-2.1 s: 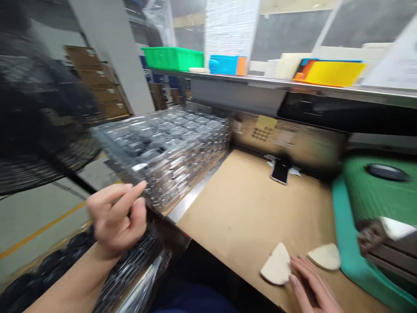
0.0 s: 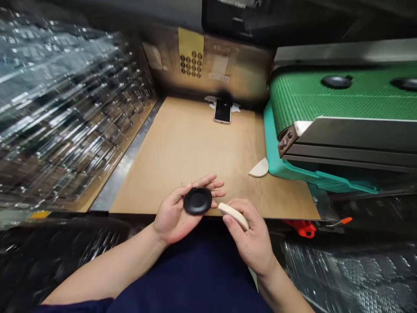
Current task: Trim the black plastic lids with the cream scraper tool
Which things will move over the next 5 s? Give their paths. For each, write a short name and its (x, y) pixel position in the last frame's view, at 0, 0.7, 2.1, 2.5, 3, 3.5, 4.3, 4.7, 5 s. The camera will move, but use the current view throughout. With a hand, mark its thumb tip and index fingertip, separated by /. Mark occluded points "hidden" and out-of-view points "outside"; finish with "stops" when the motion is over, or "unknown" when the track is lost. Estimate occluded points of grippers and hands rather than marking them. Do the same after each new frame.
black oval plastic lid: (197, 201) (202, 204) (204, 207) (203, 201) (206, 199) (208, 200) (209, 198) (196, 203) (197, 203)
cream half-round scraper: (233, 216) (206, 218) (209, 203) (200, 221) (208, 229) (196, 230) (196, 221) (212, 216) (213, 215)
left hand: (192, 184)/(214, 177) (199, 193)/(220, 181) (187, 180)/(221, 193) (184, 178)/(220, 189) (183, 175)/(219, 187) (184, 172)/(225, 188) (180, 172)/(223, 186) (193, 181)/(219, 180) (194, 180)/(221, 181)
right hand: (228, 217)/(227, 212) (207, 215)/(205, 215) (205, 211)/(205, 207) (202, 219)/(202, 221) (211, 242)/(210, 237) (200, 247)/(184, 229) (197, 245)/(180, 224) (214, 232)/(200, 214) (211, 234)/(199, 216)

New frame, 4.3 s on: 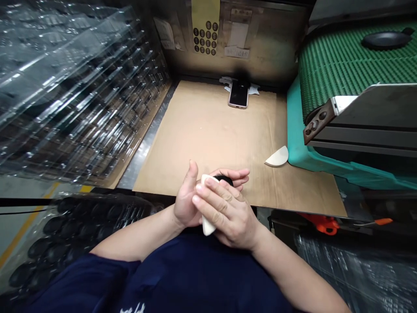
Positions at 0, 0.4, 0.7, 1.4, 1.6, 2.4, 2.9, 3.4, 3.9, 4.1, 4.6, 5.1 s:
black oval plastic lid: (221, 184) (208, 189) (209, 189) (203, 185) (207, 189) (215, 195) (218, 196) (219, 196) (218, 198) (220, 199) (217, 198) (220, 201)
cream half-round scraper: (208, 206) (223, 203) (225, 202) (234, 218) (238, 223) (237, 227) (242, 214) (224, 230) (239, 215) (234, 214) (278, 214) (250, 220)
left hand: (192, 157)/(236, 173) (205, 167)/(232, 167) (206, 166)/(235, 168) (190, 158)/(227, 170) (203, 169)/(228, 177) (213, 179)/(240, 175) (213, 178)/(241, 175) (207, 169)/(239, 187) (217, 181)/(241, 184) (219, 180)/(243, 183) (203, 167)/(242, 175) (217, 184)/(244, 179)
right hand: (208, 228)/(192, 207) (225, 218)/(212, 200) (223, 220)/(211, 201) unknown

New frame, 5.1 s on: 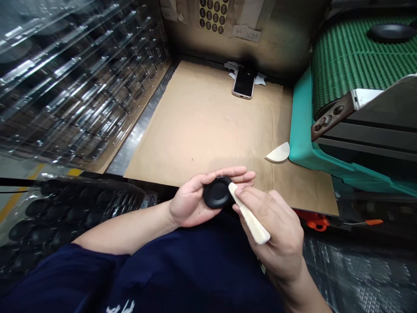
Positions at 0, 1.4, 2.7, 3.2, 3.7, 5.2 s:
black oval plastic lid: (218, 192) (219, 196) (213, 183) (207, 182) (211, 186) (173, 111)
cream half-round scraper: (249, 214) (238, 210) (219, 216) (243, 227) (220, 231) (260, 186)
left hand: (216, 174)/(245, 171) (220, 176)/(244, 183) (212, 163)/(236, 170) (198, 151)/(234, 164) (210, 169)/(240, 173) (180, 117)/(174, 91)
right hand: (243, 210)/(238, 191) (237, 209)/(227, 194) (222, 217)/(207, 200) (233, 232)/(229, 207) (214, 229)/(207, 212) (253, 184)/(250, 178)

